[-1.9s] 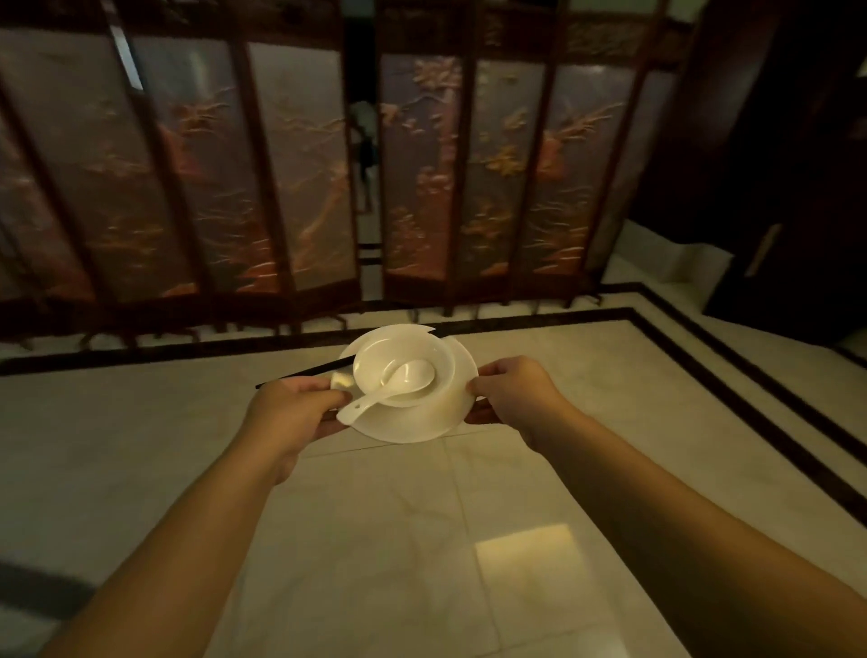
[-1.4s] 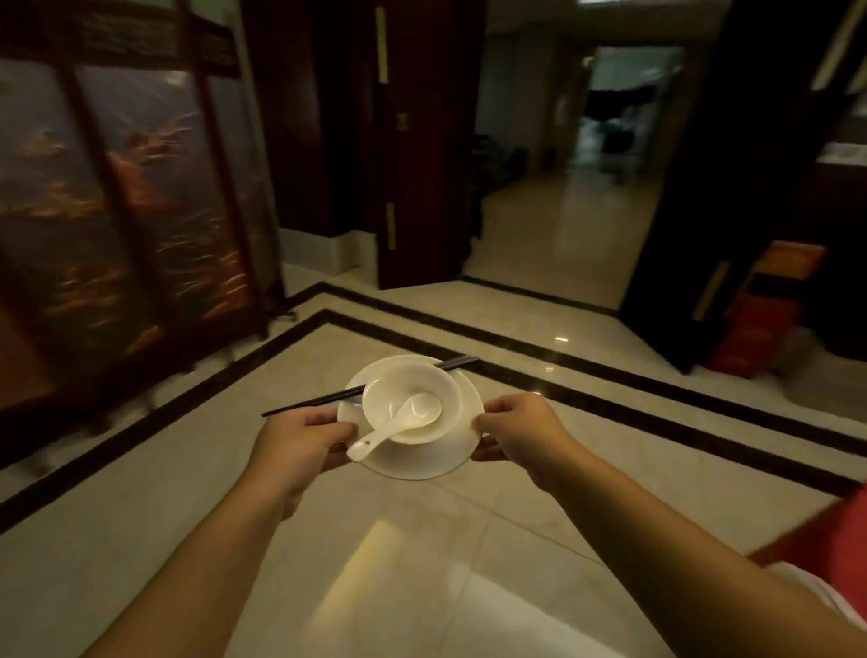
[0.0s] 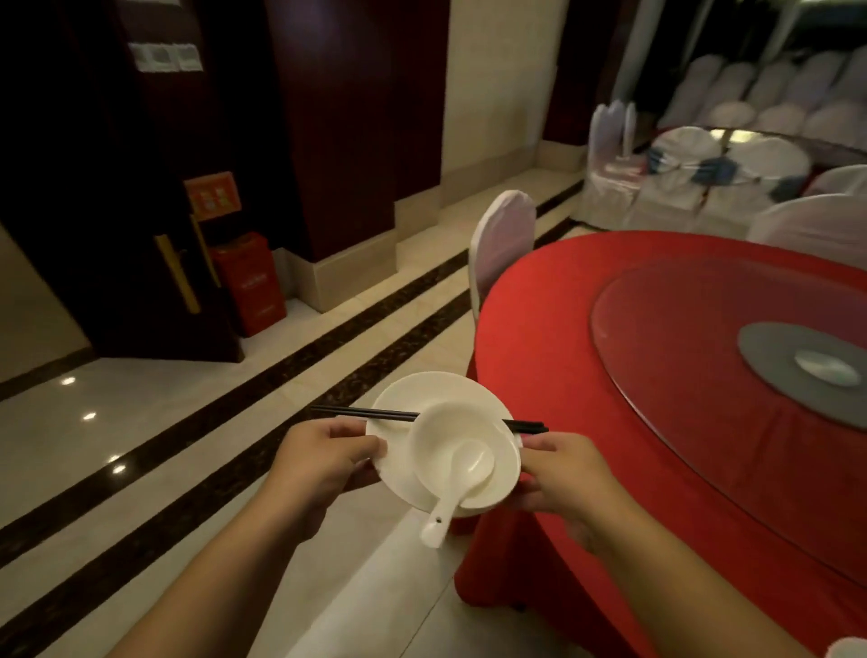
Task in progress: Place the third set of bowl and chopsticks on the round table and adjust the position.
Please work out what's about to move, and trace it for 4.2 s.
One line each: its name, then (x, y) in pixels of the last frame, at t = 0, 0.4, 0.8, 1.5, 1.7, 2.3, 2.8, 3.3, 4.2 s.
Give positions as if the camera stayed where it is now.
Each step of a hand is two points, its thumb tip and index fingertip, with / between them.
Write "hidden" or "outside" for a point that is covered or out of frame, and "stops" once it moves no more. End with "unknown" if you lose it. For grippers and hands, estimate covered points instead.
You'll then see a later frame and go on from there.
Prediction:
white plate: (436, 437) (452, 329) (498, 277) (559, 270) (561, 273) (562, 280) stops
small white bowl: (462, 453) (463, 337) (500, 282) (549, 266) (551, 268) (551, 272) (554, 271) (556, 267) (564, 267)
white ceramic spoon: (459, 484) (455, 350) (490, 289) (539, 266) (540, 266) (542, 268) (547, 265) (550, 265) (557, 266)
pair of black chopsticks: (410, 417) (435, 302) (523, 266) (569, 257) (570, 261) (566, 271) (559, 269) (560, 261) (550, 267)
left hand: (384, 447)/(386, 433) (415, 323)/(419, 314) (468, 269)/(472, 266) (537, 256)/(541, 253) (542, 258)/(546, 255) (555, 260)/(556, 262) (566, 262)/(567, 266) stops
right hand: (497, 462)/(493, 468) (484, 348)/(485, 350) (519, 290)/(521, 291) (561, 276)/(562, 278) (559, 280)/(560, 281) (550, 286)/(553, 287) (543, 284)/(545, 281) (554, 278)/(553, 281) (540, 277)/(545, 281)

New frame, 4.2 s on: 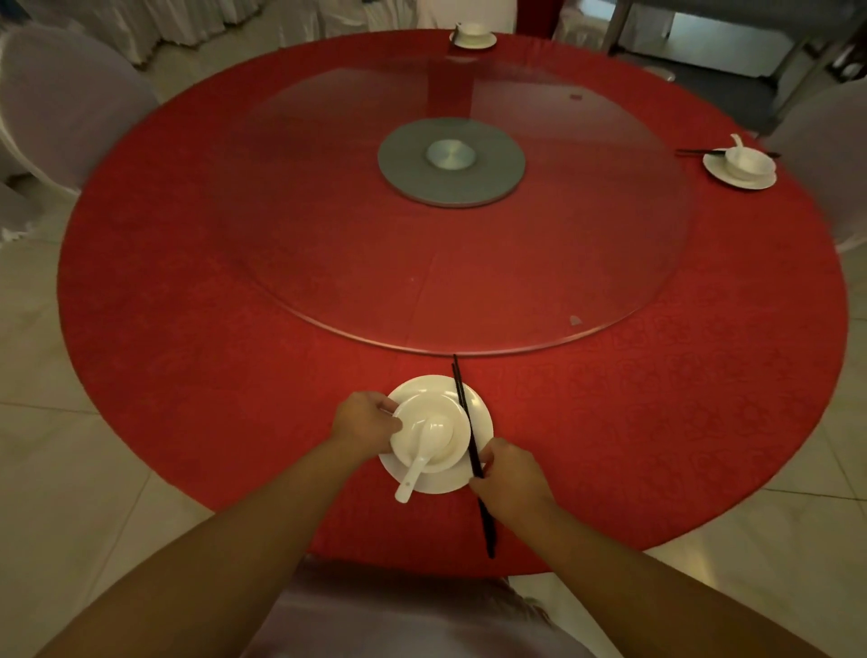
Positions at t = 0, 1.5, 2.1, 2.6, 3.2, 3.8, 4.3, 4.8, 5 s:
white ceramic spoon: (425, 452) (432, 458) (437, 445) (446, 437) (442, 450) (441, 439) stops
left hand: (393, 431)/(401, 417) (392, 422)/(392, 406) (392, 445)/(396, 425) (388, 432)/(390, 431) (381, 450)/(378, 436) (377, 467)/(375, 446) stops
right hand: (476, 476)/(481, 462) (472, 445)/(469, 429) (460, 473)/(468, 451) (478, 449)/(470, 432) (472, 460)/(485, 472) (486, 442)/(478, 439) (475, 493)/(481, 494) (463, 501)/(469, 500) (456, 507)/(466, 503)

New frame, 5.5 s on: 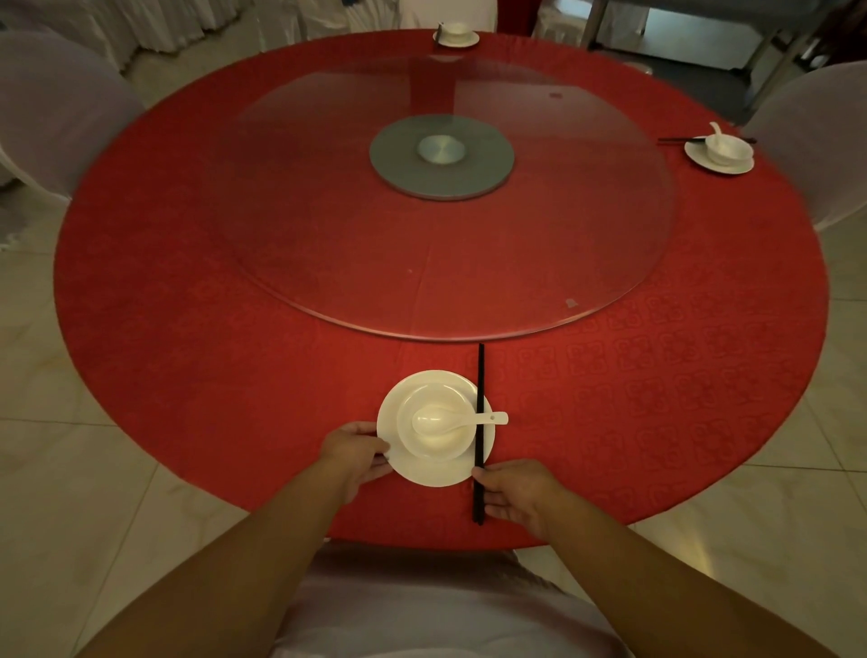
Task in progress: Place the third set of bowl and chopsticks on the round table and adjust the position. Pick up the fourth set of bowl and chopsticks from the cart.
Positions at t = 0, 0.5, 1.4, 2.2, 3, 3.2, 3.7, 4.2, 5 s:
left hand: (389, 453)/(383, 433) (388, 454)/(382, 435) (400, 427)/(398, 416) (416, 401)/(412, 395) outside outside outside outside outside
right hand: (468, 475)/(474, 476) (469, 476)/(475, 477) (470, 443)/(474, 439) (518, 420)/(519, 415) outside outside outside outside outside

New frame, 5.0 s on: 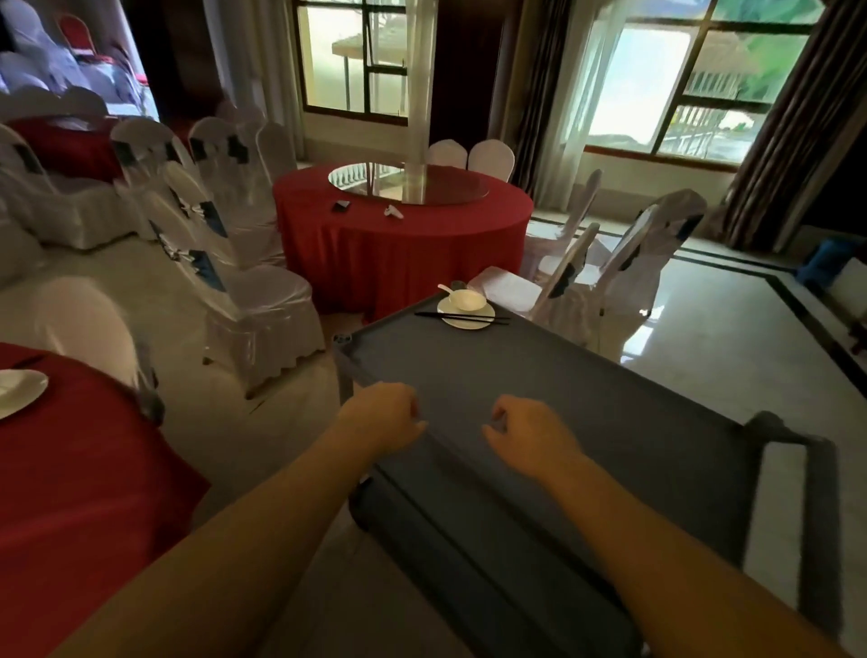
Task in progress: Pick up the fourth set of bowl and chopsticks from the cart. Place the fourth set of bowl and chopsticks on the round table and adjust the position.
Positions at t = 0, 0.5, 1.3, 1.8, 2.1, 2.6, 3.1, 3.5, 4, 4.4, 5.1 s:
white plate: (466, 313) (466, 313) (466, 315) (467, 318) (465, 324) (453, 318) (401, 296) (312, 271) (175, 251) (88, 244) outside
small white bowl: (467, 301) (467, 301) (468, 301) (469, 305) (466, 310) (452, 304) (396, 280) (305, 256) (167, 235) (74, 229) outside
white ceramic spoon: (452, 293) (452, 293) (462, 295) (461, 301) (459, 307) (444, 303) (389, 285) (298, 263) (159, 244) (66, 242) outside
pair of black chopsticks: (463, 317) (463, 317) (461, 315) (461, 319) (462, 326) (458, 320) (412, 294) (323, 271) (189, 248) (109, 240) (17, 215)
left hand: (427, 416)/(415, 413) (435, 313)/(424, 312) (460, 275)/(452, 284) (466, 288)/(460, 298) (457, 297)/(452, 305) (436, 293)/(432, 303) (378, 275)/(377, 285) (285, 247)/(284, 259) (133, 225)/(133, 240) (40, 220)/(41, 236) outside
right hand: (485, 422)/(495, 417) (477, 329)/(483, 330) (471, 318)/(473, 328) (473, 308)/(476, 328) (474, 314)/(484, 333) (465, 305)/(475, 317) (415, 273)/(424, 281) (324, 246)/(330, 256) (181, 223)/(189, 233) (95, 216)/(103, 226) outside

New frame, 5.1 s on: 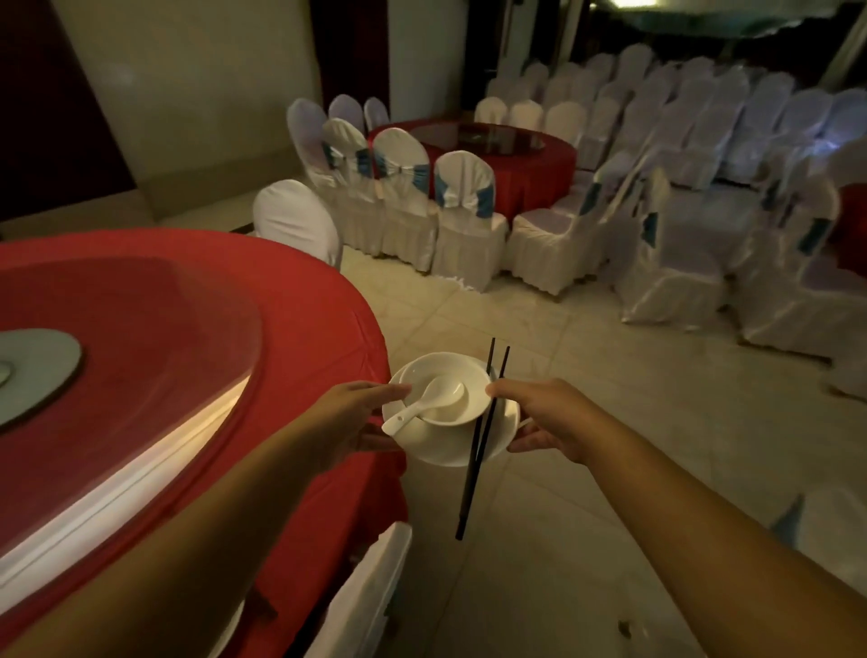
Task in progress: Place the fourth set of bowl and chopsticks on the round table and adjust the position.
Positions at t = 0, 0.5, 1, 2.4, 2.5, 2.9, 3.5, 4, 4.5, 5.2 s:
white plate: (450, 418) (409, 321) (387, 273) (266, 209) (260, 213) (251, 220) (255, 242) (252, 247) (250, 257) (250, 258)
small white bowl: (446, 389) (403, 302) (379, 261) (257, 205) (251, 209) (245, 218) (252, 241) (248, 246) (247, 257) (248, 258)
white ceramic spoon: (429, 402) (395, 313) (378, 268) (263, 207) (258, 211) (253, 222) (259, 244) (256, 251) (254, 261) (256, 247)
pair of black chopsticks: (481, 437) (433, 327) (406, 275) (279, 203) (273, 205) (258, 205) (257, 225) (250, 229) stops
left hand: (411, 393)/(407, 400) (379, 302)/(372, 313) (368, 264)/(360, 276) (257, 210)/(253, 220) (254, 212)/(250, 223) (254, 217)/(253, 231) (262, 239)/(261, 252) (259, 243)/(261, 254) (259, 254)/(262, 267) (263, 258)/(259, 266)
right hand: (488, 390)/(496, 398) (431, 296)/(438, 305) (400, 253)/(404, 260) (264, 194)/(264, 199) (257, 197)/(256, 203) (241, 207)/(238, 217) (244, 231)/(241, 240) (238, 239)/(236, 248) (236, 248)/(232, 256) (262, 237)/(260, 246)

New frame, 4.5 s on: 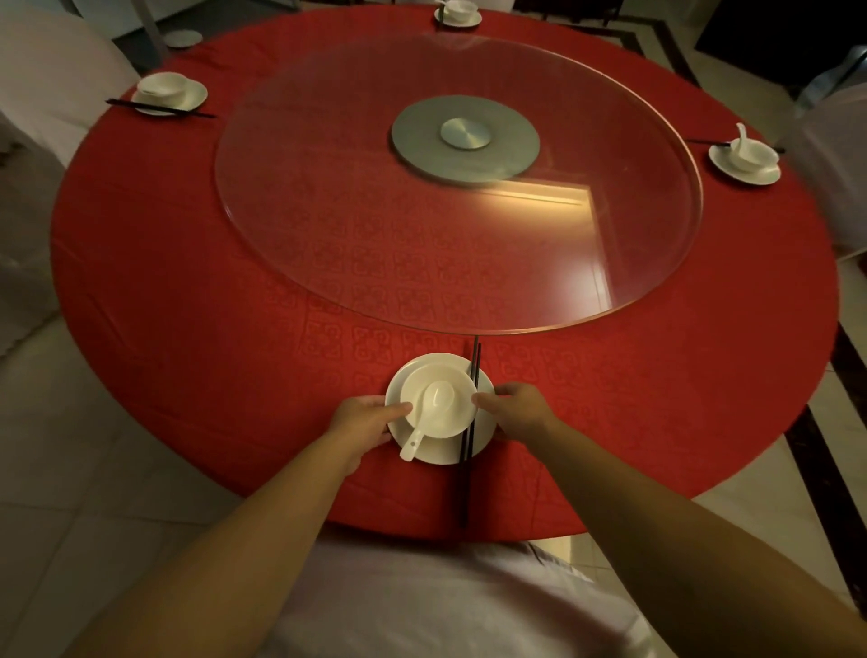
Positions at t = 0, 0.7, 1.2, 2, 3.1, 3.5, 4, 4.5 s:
white ceramic spoon: (431, 412) (428, 415) (436, 417) (443, 401) (451, 403) stops
right hand: (475, 399)/(483, 401) (423, 432)/(443, 443) (430, 464)/(432, 462) (490, 402)/(490, 399) (467, 485)/(474, 489) (461, 474)/(461, 472) (462, 462)/(471, 467) (457, 447)/(464, 441)

